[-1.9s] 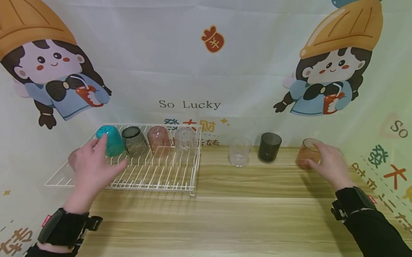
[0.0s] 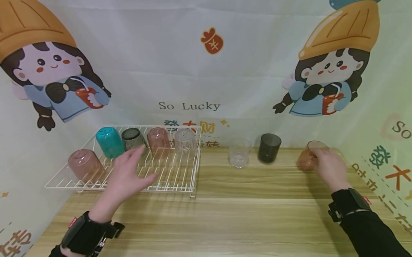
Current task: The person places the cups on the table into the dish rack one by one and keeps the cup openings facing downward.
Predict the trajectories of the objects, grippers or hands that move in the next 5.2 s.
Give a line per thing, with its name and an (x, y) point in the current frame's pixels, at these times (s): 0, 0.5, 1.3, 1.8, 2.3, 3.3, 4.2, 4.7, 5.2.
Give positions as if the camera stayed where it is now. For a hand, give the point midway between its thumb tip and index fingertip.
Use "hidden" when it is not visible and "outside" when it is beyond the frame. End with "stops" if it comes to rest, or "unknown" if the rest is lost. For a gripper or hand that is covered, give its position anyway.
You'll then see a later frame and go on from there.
translucent pink cup: (311, 156) (312, 157) (297, 157) (288, 155) (279, 155) (259, 152) (242, 153) (234, 156) (233, 157)
left hand: (150, 157) (160, 156) (170, 156) (176, 157) (182, 157) (198, 159) (206, 158) (212, 158) (214, 158)
right hand: (299, 155) (302, 157) (289, 157) (281, 157) (274, 157) (260, 157) (248, 159) (243, 162) (241, 163)

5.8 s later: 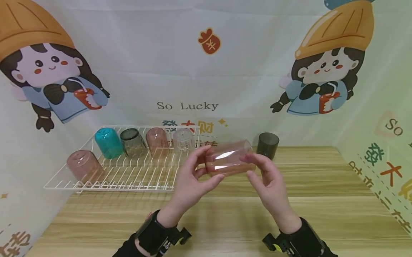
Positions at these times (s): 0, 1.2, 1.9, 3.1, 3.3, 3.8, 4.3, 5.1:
translucent pink cup: (230, 158) (214, 158) (198, 156) (169, 154) (163, 154) (146, 155) (132, 158) (120, 163)
left hand: (212, 160) (198, 159) (184, 157) (157, 154) (151, 152) (136, 152) (132, 154) (124, 155)
right hand: (240, 161) (245, 161) (249, 162) (259, 165) stops

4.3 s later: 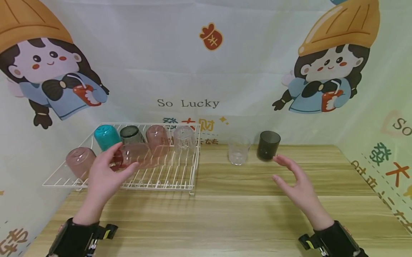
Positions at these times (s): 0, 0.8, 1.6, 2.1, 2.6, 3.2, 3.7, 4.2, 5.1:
translucent pink cup: (132, 156) (120, 161) (113, 164) stops
left hand: (132, 152) (124, 153) (115, 155) (116, 157) (116, 158) (117, 158) (116, 156) (113, 153) (115, 149)
right hand: (265, 163) (263, 162) (259, 158) (259, 156) (256, 155) (255, 155) (255, 154) (257, 154) (262, 149)

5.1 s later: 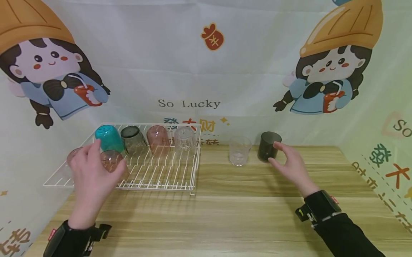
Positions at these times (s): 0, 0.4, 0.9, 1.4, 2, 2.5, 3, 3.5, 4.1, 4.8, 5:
dark gray translucent cup: (269, 146) (269, 146) (269, 146) (269, 146) (269, 146) (269, 146) (271, 148) (274, 152) (275, 157) (265, 162) (262, 163)
left hand: (115, 150) (121, 150) (134, 153) (143, 157) (158, 163) (166, 167) (172, 167) (178, 166) (184, 164) (196, 165) (198, 165)
right hand: (263, 150) (263, 147) (263, 145) (262, 144) (259, 145) (258, 145) (263, 147) (267, 151) (270, 158) (261, 164) (259, 165)

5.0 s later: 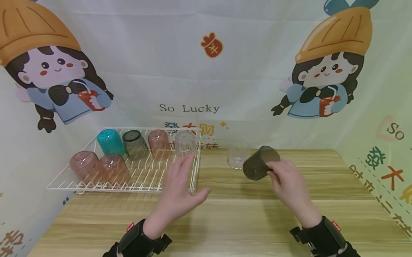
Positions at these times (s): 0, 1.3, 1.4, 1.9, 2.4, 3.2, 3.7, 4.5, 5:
dark gray translucent cup: (260, 163) (235, 165) (234, 165) (229, 169) (225, 171) (217, 169) (205, 165) (189, 163) (173, 163)
left hand: (198, 167) (212, 169) (212, 169) (214, 171) (213, 172) (205, 168) (194, 165) (180, 161) (167, 160)
right hand: (258, 166) (241, 169) (240, 170) (238, 173) (236, 175) (242, 168) (245, 166) stops

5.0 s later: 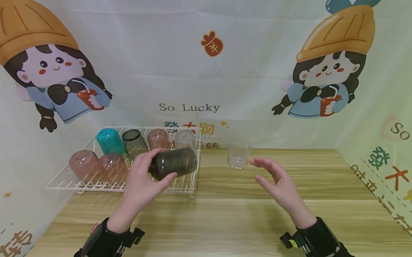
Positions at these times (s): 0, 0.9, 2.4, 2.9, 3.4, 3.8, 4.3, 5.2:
dark gray translucent cup: (173, 163) (155, 166) (148, 169) stops
left hand: (167, 160) (150, 162) (145, 158) (148, 159) (149, 158) (149, 158) (150, 153) (167, 158)
right hand: (247, 165) (247, 167) (246, 166) (243, 162) (241, 159) unknown

